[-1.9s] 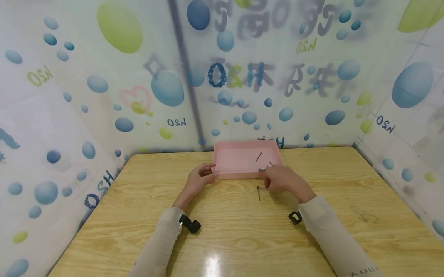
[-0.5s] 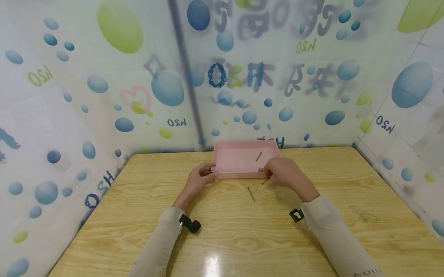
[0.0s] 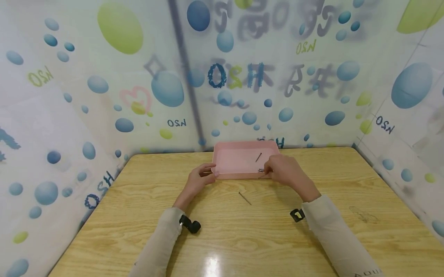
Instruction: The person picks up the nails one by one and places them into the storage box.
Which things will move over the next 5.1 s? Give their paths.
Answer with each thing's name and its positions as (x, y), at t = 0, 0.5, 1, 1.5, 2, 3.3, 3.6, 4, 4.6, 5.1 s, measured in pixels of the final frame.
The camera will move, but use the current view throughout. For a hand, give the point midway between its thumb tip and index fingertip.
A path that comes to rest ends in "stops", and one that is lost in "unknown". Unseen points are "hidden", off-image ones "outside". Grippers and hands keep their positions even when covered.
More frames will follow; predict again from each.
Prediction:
thin dark metal nail: (264, 175) (263, 169) (263, 165) (264, 163) (265, 161) (267, 167) hidden hidden hidden hidden
thin dark metal nail: (245, 198) (245, 198) (245, 198) (245, 198) (245, 198) (245, 198) (245, 198) (245, 198) (261, 196) (263, 189)
right hand: (263, 175) (264, 172) (265, 167) (266, 164) (267, 163) (266, 166) (264, 173) (262, 185) (260, 194) (263, 193)

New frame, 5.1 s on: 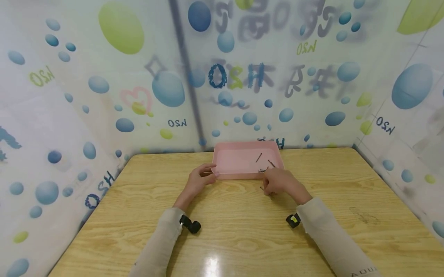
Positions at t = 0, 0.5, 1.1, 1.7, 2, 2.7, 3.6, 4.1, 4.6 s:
thin dark metal nail: (264, 189) (264, 191) (265, 191) (265, 191) (266, 190) (264, 182) (265, 178) (264, 173) (265, 169)
right hand: (263, 193) (268, 192) (270, 193) (269, 193) (269, 192) (269, 187) (267, 182) (266, 177) (265, 173)

